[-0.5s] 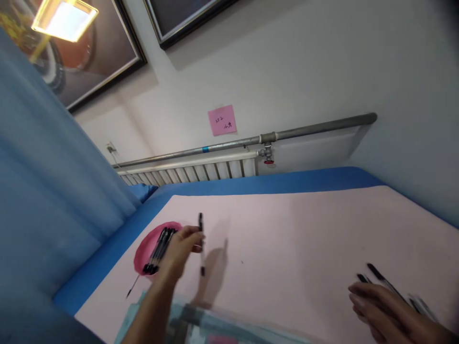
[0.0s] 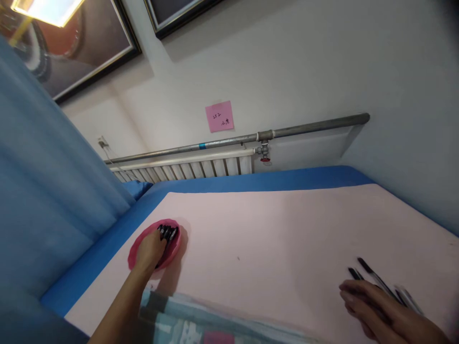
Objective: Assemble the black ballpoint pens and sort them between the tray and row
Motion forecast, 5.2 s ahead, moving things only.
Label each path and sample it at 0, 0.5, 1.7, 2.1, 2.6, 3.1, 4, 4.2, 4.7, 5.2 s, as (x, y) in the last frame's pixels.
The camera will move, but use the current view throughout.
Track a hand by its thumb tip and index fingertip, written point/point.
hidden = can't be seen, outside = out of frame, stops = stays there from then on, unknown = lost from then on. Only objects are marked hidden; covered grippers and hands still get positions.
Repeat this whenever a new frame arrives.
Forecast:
black ballpoint pen barrel: (356, 276) (356, 276) outside (436, 298) (354, 304) (347, 306) (347, 309) (348, 309) (354, 312) outside
thin black ink refill: hidden hidden (379, 298) (343, 279) (308, 244) (307, 244) (308, 244) (310, 245) (322, 254) outside
left hand: (163, 239)/(164, 240) (219, 228)/(214, 229) (404, 320)/(387, 316) (345, 289)/(340, 297) (315, 245)/(306, 246) (314, 245)/(306, 247) (315, 248)/(311, 250) (323, 254)/(322, 253) (343, 269)/(346, 276) (396, 320)/(401, 324)

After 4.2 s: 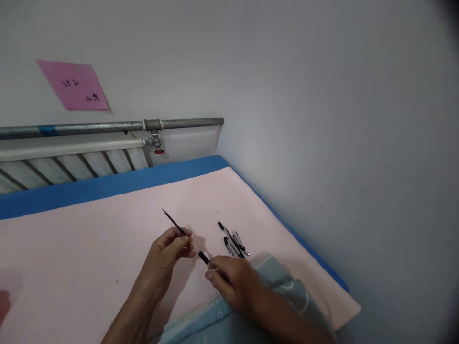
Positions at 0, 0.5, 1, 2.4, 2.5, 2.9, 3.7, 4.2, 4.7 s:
black ballpoint pen barrel: (210, 266) (213, 266) (250, 233) (212, 265) (212, 265) (213, 264) (214, 266) (216, 272) (219, 268)
thin black ink refill: (180, 229) (189, 234) (253, 216) hidden hidden hidden hidden hidden hidden
small silver pen tip: hidden hidden hidden (196, 240) (196, 240) (195, 240) (199, 240) (200, 241) (205, 237)
left hand: (188, 234)/(190, 232) (200, 241)/(204, 243) (227, 259)/(231, 258) (194, 236)/(195, 233) (194, 236)/(196, 233) (194, 236)/(195, 233) (199, 240)/(197, 232) (199, 239)/(196, 233) (203, 240)/(202, 238)
right hand: (210, 273)/(212, 278) (211, 270)/(215, 277) (246, 238)/(240, 237) (209, 273)/(216, 280) (209, 272)/(216, 281) (210, 272)/(214, 279) (210, 271)/(216, 282) (212, 271)/(214, 287) (212, 266)/(212, 280)

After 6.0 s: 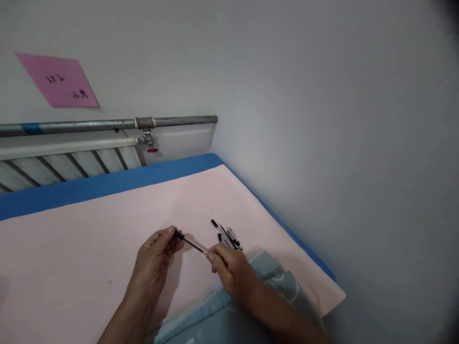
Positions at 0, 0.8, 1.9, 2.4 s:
black ballpoint pen barrel: (195, 246) (197, 249) (249, 216) (235, 225)
small silver pen tip: hidden hidden (239, 195) (221, 204)
clear and black pen cap: (222, 242) (222, 242) (222, 242) (212, 245)
left hand: (175, 227)/(174, 232) (179, 228)/(178, 233) (218, 236)/(224, 230) (209, 250)/(213, 249)
right hand: (208, 258)/(207, 260) (206, 262)/(208, 260) (247, 223)/(247, 229) (238, 231)/(237, 236)

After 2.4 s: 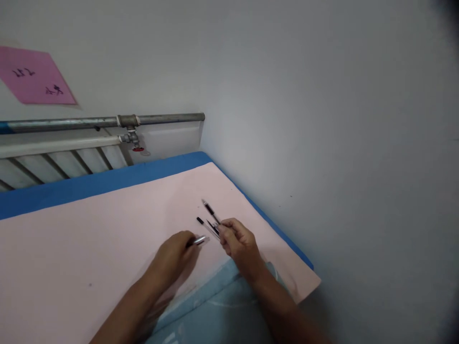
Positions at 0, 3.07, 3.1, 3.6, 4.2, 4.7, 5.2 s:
black ballpoint pen barrel: (209, 230) (206, 235) (206, 235) (186, 230) (90, 264) (75, 280) (63, 289)
thin black ink refill: (214, 229) (215, 236) (215, 236) hidden hidden (113, 271) (112, 270)
clear and black pen cap: (217, 226) (216, 233) (217, 233) (189, 230) (86, 262) (87, 259) (99, 250)
left hand: (194, 246)/(198, 245) (108, 272)/(109, 270) (110, 272)/(110, 271) (112, 278)/(116, 278) (70, 267)/(78, 269) (85, 258)/(87, 264) (75, 262)/(71, 275)
right hand: (220, 227)/(220, 231) (218, 242)/(221, 231) (218, 241)/(220, 232) (195, 237)/(197, 236) (103, 270)/(109, 264) (114, 259)/(118, 264) (123, 250)/(129, 251)

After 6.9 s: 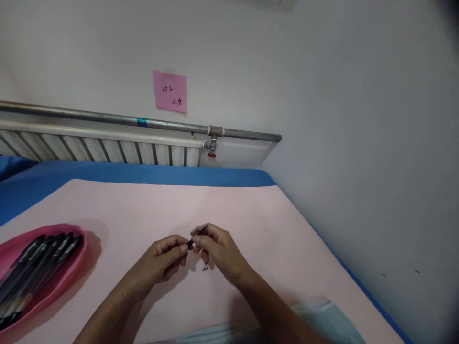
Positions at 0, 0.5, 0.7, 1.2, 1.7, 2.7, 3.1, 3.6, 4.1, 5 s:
black ballpoint pen barrel: (174, 255) (169, 257) (171, 258) (180, 262) (184, 265) (183, 267) (181, 267) (184, 262) (182, 272) (183, 269)
thin black ink refill: (199, 233) (188, 232) (191, 233) hidden hidden hidden hidden hidden hidden hidden
small silver pen tip: (205, 269) (203, 266) (203, 269) (211, 234) (206, 236) (201, 237) (200, 238) (201, 242) (201, 244) (200, 240)
left hand: (188, 243)/(190, 249) (182, 238)/(185, 243) (184, 240)/(187, 245) (193, 246)/(195, 251) (197, 249)/(199, 254) (197, 246)/(195, 257) (194, 244)/(192, 256) (200, 248)/(198, 261) (198, 246)/(198, 258) (196, 244)/(194, 259)
right hand: (200, 232)/(197, 232) (209, 264)/(201, 269) (208, 267)/(204, 273) (213, 234)/(207, 233) (208, 234)/(205, 232) (201, 240)/(201, 234) (200, 241)/(198, 242) (201, 237)/(203, 242) (201, 237)/(198, 239) (199, 241)/(196, 242)

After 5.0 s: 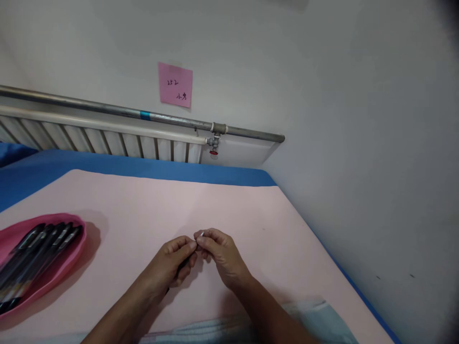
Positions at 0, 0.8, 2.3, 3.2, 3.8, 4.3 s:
black ballpoint pen barrel: (182, 264) (183, 264) (178, 253) (181, 257) (185, 256) (160, 234)
clear and black pen cap: (206, 240) (206, 240) (206, 240) (209, 236) (200, 247) (171, 221)
left hand: (196, 240)/(193, 255) (196, 241)/(197, 252) (192, 238)/(191, 247) (194, 243)/(193, 252) (198, 249)/(199, 254) (165, 227)/(168, 230)
right hand: (200, 237)/(196, 238) (203, 234)/(197, 232) (207, 228)/(203, 229) (215, 229)/(209, 230) (199, 245)/(198, 239) (202, 234)/(201, 236)

